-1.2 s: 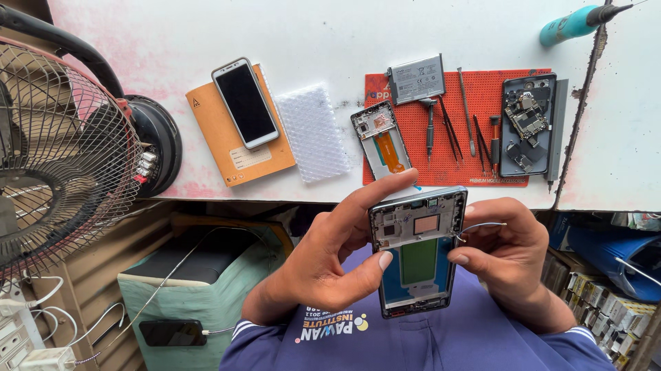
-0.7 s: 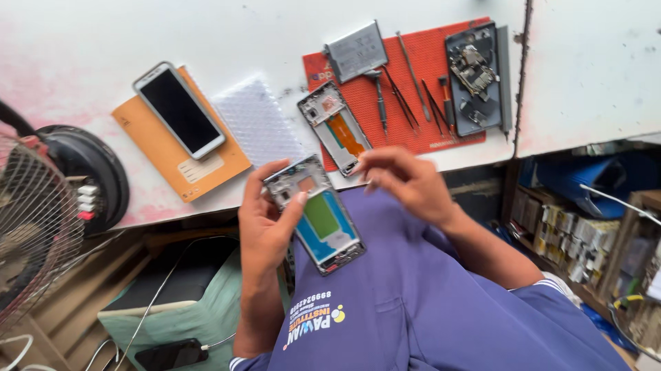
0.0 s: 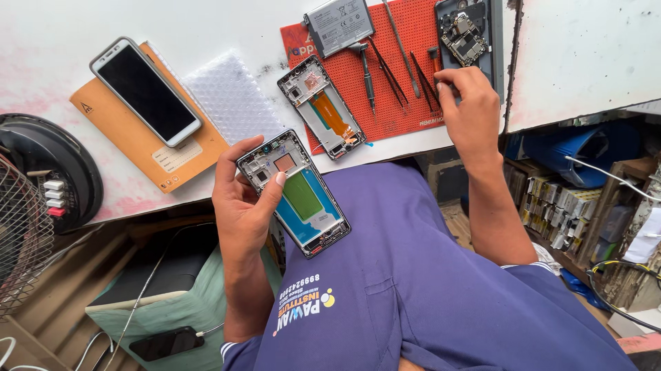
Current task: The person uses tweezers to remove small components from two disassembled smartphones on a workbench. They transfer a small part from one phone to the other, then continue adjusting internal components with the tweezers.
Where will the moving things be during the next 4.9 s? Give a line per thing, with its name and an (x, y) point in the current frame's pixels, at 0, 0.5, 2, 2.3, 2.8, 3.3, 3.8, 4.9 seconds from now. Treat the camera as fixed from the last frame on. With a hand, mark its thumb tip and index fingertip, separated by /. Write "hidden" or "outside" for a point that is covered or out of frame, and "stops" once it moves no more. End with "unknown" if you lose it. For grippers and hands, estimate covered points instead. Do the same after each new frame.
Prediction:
phone frame with blue and green film: (293, 193) (316, 198) (328, 196) (330, 198) (330, 199) (330, 200) (332, 202) (337, 206)
black tweezers: (388, 72) (412, 64) (376, 136) (375, 141) (371, 145) (374, 146) (372, 153) (375, 153)
left hand: (282, 176)/(258, 140) (303, 177)/(284, 137) (321, 173)/(304, 131) (323, 173)/(304, 131) (323, 176)/(304, 132) (324, 178)/(306, 133) (325, 181)/(311, 136) (324, 181)/(312, 137)
right hand: (439, 85)/(438, 75) (419, 92)/(415, 70) (346, 150)/(355, 128) (344, 150)/(353, 129) (342, 153)/(353, 132) (348, 155)/(358, 136) (347, 159)/(367, 138) (355, 156)/(376, 136)

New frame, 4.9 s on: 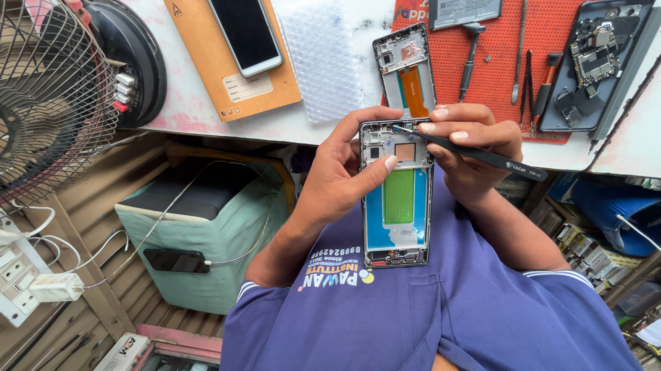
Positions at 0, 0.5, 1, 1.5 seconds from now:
phone frame with blue and green film: (397, 193) (398, 194) (398, 192) (320, 97)
black tweezers: (472, 151) (472, 153) (504, 135) (558, 9)
left hand: (393, 163)/(395, 114) (393, 163)/(398, 114) (394, 162)/(398, 114) (314, 58)/(282, 3)
right hand: (430, 147)/(462, 133) (432, 147)/(465, 135) (465, 125)/(501, 109) (507, 57)/(571, 14)

